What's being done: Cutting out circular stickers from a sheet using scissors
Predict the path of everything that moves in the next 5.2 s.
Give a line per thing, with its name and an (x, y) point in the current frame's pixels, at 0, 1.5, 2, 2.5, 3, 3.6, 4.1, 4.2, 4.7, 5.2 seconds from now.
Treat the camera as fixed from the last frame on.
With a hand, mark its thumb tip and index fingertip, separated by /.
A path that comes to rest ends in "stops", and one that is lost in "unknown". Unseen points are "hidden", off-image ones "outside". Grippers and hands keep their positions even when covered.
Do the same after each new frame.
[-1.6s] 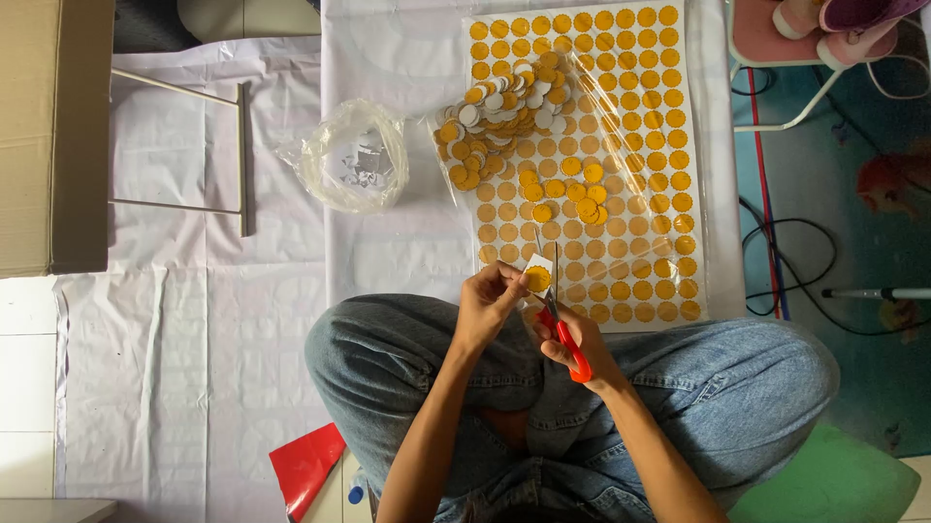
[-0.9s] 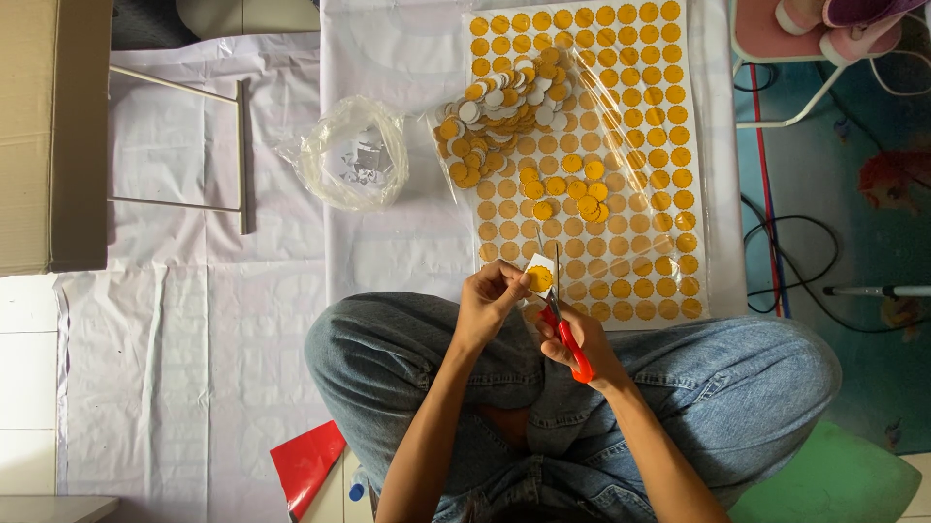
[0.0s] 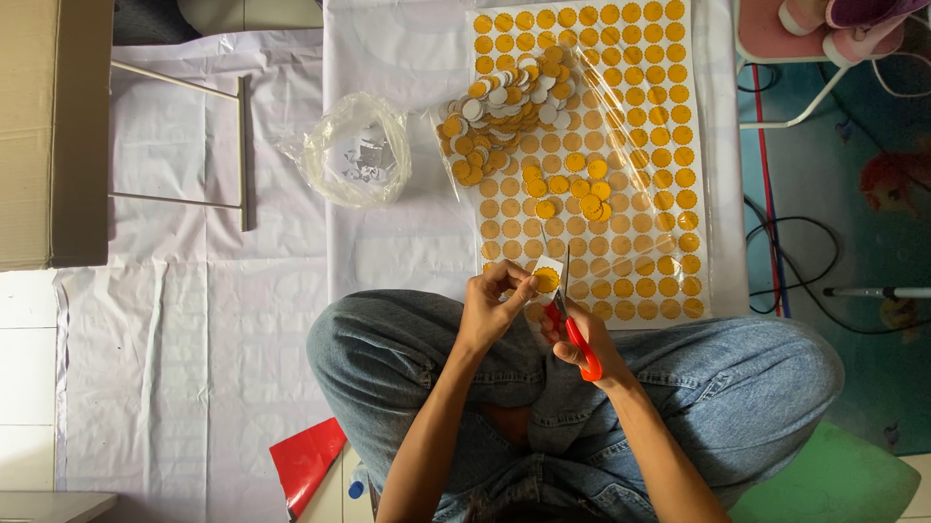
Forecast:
red-handled scissors: (564, 315) (564, 315) (564, 315) (567, 315) (566, 316) (566, 317) (565, 317) (564, 319) (572, 327) (567, 344)
left hand: (539, 280)/(534, 286) (540, 283)/(536, 290) (543, 285)/(537, 291) (545, 289)/(541, 298) (544, 290)/(540, 297) (548, 290)/(544, 298) (544, 284)/(542, 289) (542, 282)/(543, 287) (495, 263)/(531, 280) (537, 339)/(529, 334)
right hand: (550, 350)/(539, 324) (546, 351)/(542, 322) (546, 351)/(546, 325) (549, 347)/(542, 312) (549, 346)/(542, 310) (545, 343)/(543, 306) (543, 345)/(544, 322) (545, 349)/(545, 328) (553, 350)/(548, 321) (539, 373)/(537, 330)

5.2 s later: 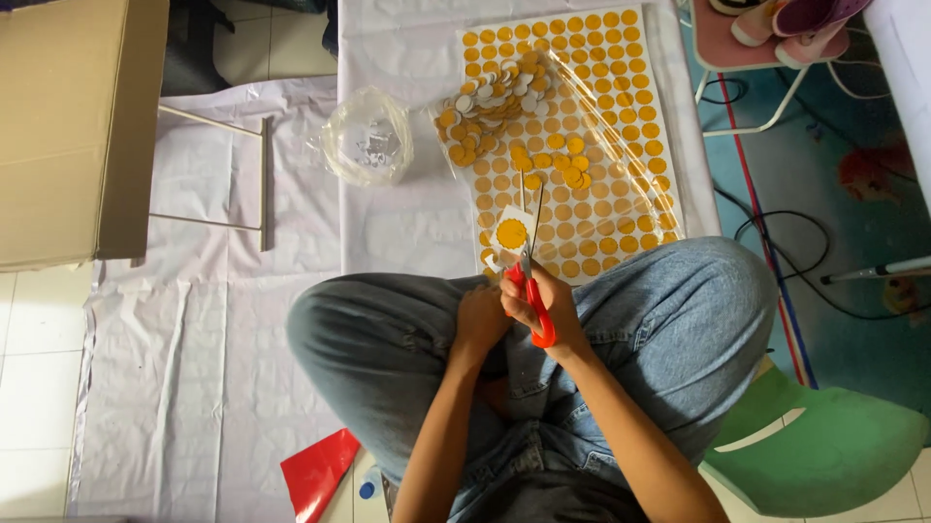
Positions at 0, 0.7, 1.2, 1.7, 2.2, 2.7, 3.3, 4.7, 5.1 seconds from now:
red-handled scissors: (527, 276) (529, 292) (503, 286) (505, 293) (516, 315) (510, 305) (512, 304) stops
yellow sticker on white paper square: (512, 231) (511, 264) (481, 252) (481, 257) (480, 270) (474, 262) (475, 259) (487, 266) (490, 270)
left hand: (514, 305)/(508, 303) (465, 302)/(479, 312) (482, 254)/(479, 284) (485, 260)/(478, 293) (485, 271)/(490, 309) (478, 263)/(487, 298) (480, 262)/(494, 293) (489, 266)/(496, 302) (493, 270)/(501, 303)
right hand: (504, 301)/(502, 271) (513, 322)/(513, 309) (486, 317)/(486, 309) (491, 326)/(480, 296) (506, 358)/(493, 316) (504, 342)/(497, 324) (504, 338)/(497, 321) (499, 340)/(500, 321) (499, 342)/(511, 328)

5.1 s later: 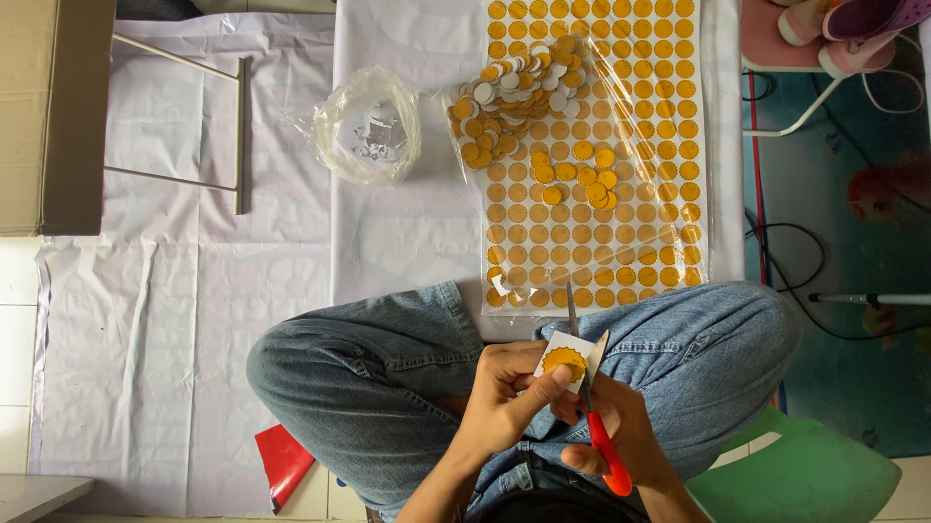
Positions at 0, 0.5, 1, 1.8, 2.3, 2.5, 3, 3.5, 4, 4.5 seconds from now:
yellow sticker on white paper square: (564, 362) (567, 364) (560, 359) (549, 365) (546, 365) (546, 365) (548, 366) (553, 367) (559, 367) (562, 364)
right hand: (569, 457)/(570, 416) (559, 444)/(568, 413) (556, 439)/(566, 416) (586, 470)/(552, 407) (583, 470)/(552, 414) (584, 473)/(553, 415) (574, 466)/(565, 425) (567, 463)/(560, 417) (562, 456)/(567, 421) (555, 447)/(570, 420)

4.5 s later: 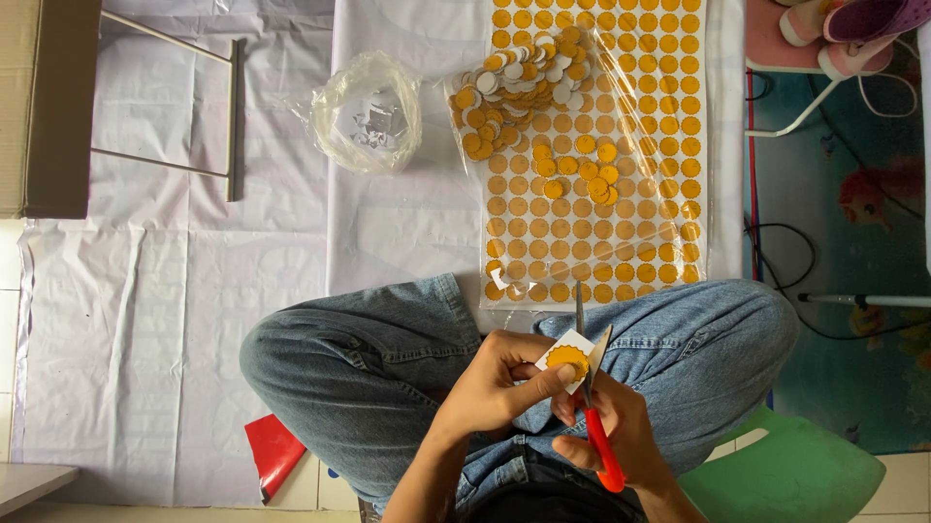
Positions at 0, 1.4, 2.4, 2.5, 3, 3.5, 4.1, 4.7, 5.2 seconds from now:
red-handled scissors: (588, 401) (587, 385) (566, 378) (566, 377) (568, 397) (585, 423) stops
yellow sticker on white paper square: (566, 360) (564, 344) (542, 347) (540, 349) (540, 364) (559, 390) stops
left hand: (576, 373)/(576, 395) (574, 355)/(558, 365) (561, 362)/(558, 363) (560, 366)/(558, 365) (557, 377)/(552, 381) (577, 401)/(571, 408) (570, 405)/(561, 419) (563, 403)/(558, 419) (569, 405)/(569, 414)
right hand: (557, 443)/(570, 416) (547, 408)/(561, 378) (541, 404)/(559, 354) (542, 406)/(557, 356) (543, 439)/(540, 377) (583, 491)/(550, 410) (580, 497)/(546, 412) (580, 493)/(557, 433) (583, 495)/(549, 421)

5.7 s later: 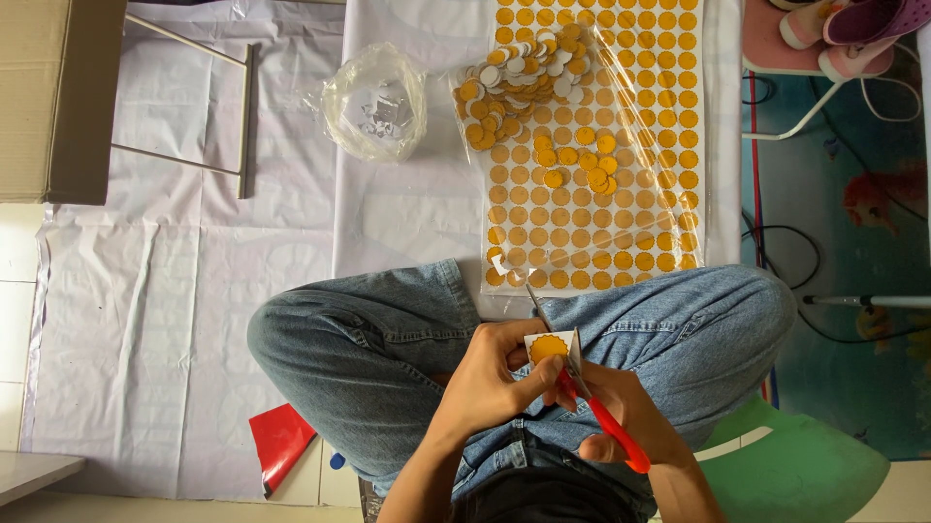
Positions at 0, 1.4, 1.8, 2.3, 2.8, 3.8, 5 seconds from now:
left hand: (563, 359)/(561, 372) (569, 358)/(564, 373) (567, 359)/(558, 374) (569, 358)/(562, 373) (570, 359)/(565, 374) (573, 359)/(563, 376) (564, 351)/(539, 374)
right hand: (590, 451)/(539, 378) (589, 451)/(555, 399) (586, 447)/(555, 399) (578, 448)/(557, 401) (577, 445)/(555, 400) (567, 439)/(564, 409) (556, 420)/(558, 398)

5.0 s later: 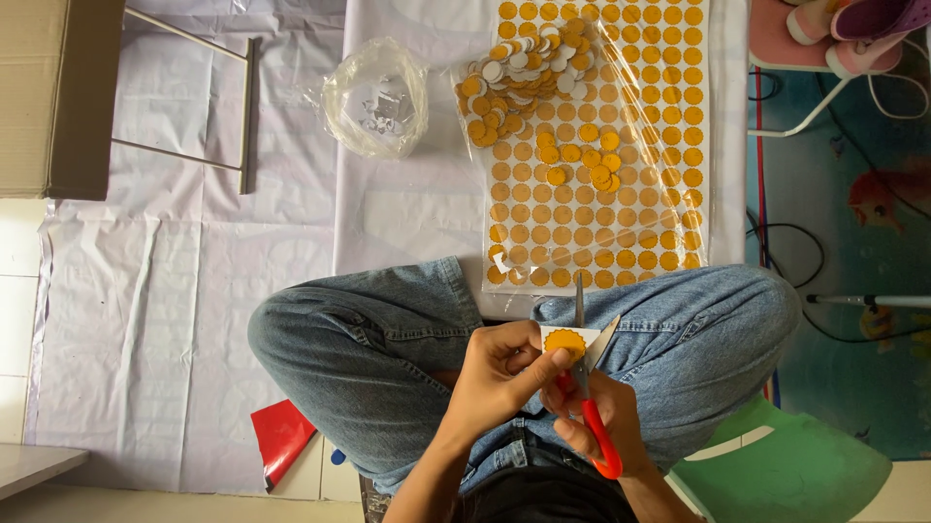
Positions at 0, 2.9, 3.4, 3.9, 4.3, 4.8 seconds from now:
red-handled scissors: (585, 384) (584, 273) (584, 270) (610, 311) (577, 355) (566, 338)
yellow sticker on white paper square: (566, 344) (573, 240) (573, 238) (594, 272) (561, 298) (542, 299)
right hand: (558, 422)/(560, 399) (565, 295)/(562, 262) (567, 293)/(562, 257) (583, 347)/(579, 325) (553, 393)/(553, 366) (566, 386)/(536, 344)

